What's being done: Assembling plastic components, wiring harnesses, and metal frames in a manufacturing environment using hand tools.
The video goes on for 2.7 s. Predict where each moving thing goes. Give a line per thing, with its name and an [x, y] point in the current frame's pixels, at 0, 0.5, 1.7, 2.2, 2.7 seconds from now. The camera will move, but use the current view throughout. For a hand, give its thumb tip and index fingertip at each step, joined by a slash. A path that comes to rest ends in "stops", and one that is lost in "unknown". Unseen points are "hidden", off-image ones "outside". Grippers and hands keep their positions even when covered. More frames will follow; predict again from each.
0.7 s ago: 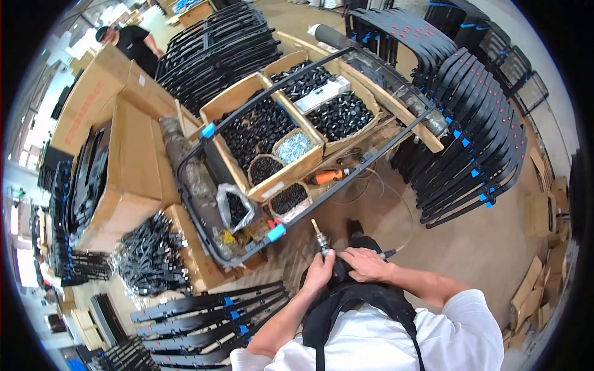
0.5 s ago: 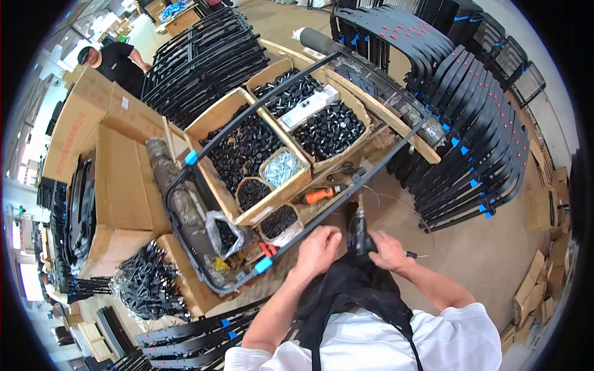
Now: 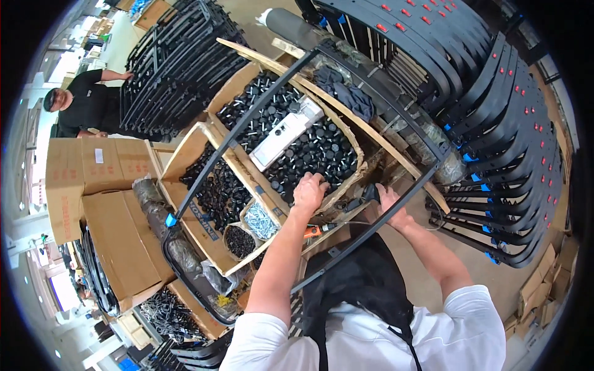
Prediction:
black threaded leveling foot: hidden hidden [390, 190] [419, 176] [442, 173]
left hand: [323, 184]/[320, 181] [324, 191]/[321, 184] [305, 51]/[301, 46] [308, 54]/[311, 46] [306, 50]/[308, 44]
right hand: [377, 208]/[379, 186] [347, 197]/[347, 195] [390, 196]/[387, 183] [419, 185]/[417, 171] [443, 181]/[443, 168]

